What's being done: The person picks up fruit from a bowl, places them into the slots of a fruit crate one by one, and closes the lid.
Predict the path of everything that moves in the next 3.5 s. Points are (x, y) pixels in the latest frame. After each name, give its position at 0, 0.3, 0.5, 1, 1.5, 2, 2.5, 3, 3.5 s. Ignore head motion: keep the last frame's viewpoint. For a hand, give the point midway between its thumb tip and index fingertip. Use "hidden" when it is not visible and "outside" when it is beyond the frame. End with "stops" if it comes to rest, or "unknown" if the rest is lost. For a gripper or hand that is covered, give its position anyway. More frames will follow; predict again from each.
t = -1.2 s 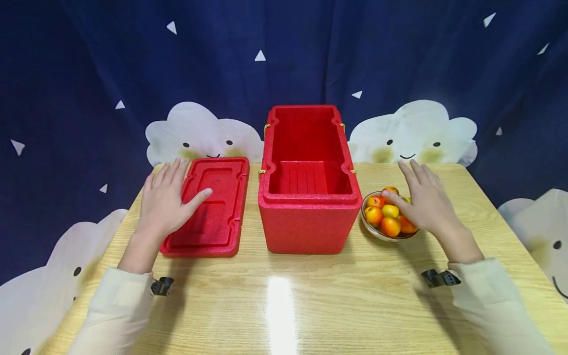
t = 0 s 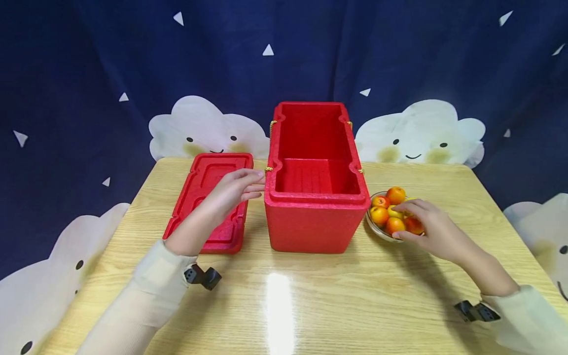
orange-red round fruit: (395, 227) (396, 227) (396, 226) (394, 225) (396, 216) (391, 201) (388, 189) (385, 169) (376, 151)
right hand: (396, 224) (397, 231) (395, 231) (394, 228) (396, 219) (392, 204) (393, 190) (391, 169) (382, 151)

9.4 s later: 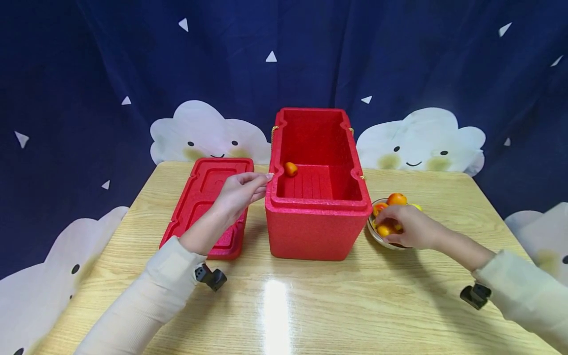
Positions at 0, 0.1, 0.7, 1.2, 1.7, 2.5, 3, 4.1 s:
yellow-orange peach-like fruit: (384, 229) (385, 231) (386, 232) (387, 224) (384, 214) (386, 186) (381, 176) (360, 134)
right hand: (382, 233) (383, 235) (388, 233) (388, 226) (386, 214) (391, 185) (385, 174) (362, 133)

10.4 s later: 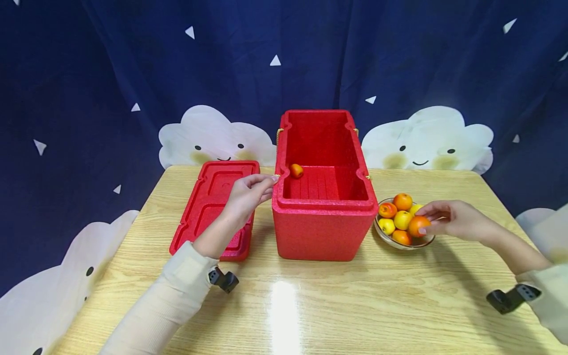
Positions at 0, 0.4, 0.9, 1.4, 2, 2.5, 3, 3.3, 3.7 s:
orange tangerine: (420, 227) (418, 219) (408, 210) (399, 199) (393, 184) (385, 172) (380, 157) (376, 150) (368, 141)
right hand: (421, 223) (419, 217) (410, 208) (401, 196) (397, 182) (388, 170) (383, 155) (379, 148) (371, 139)

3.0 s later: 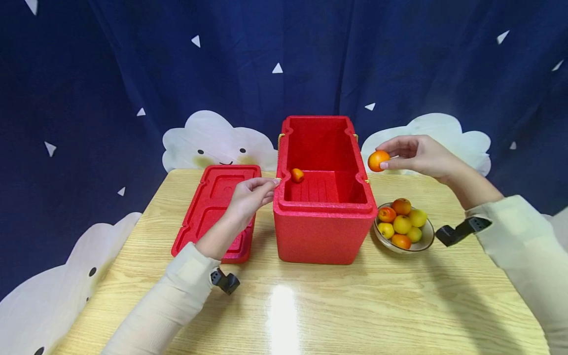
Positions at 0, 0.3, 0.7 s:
orange tangerine: (379, 161) (375, 154) (367, 146)
right hand: (382, 159) (377, 153) (370, 144)

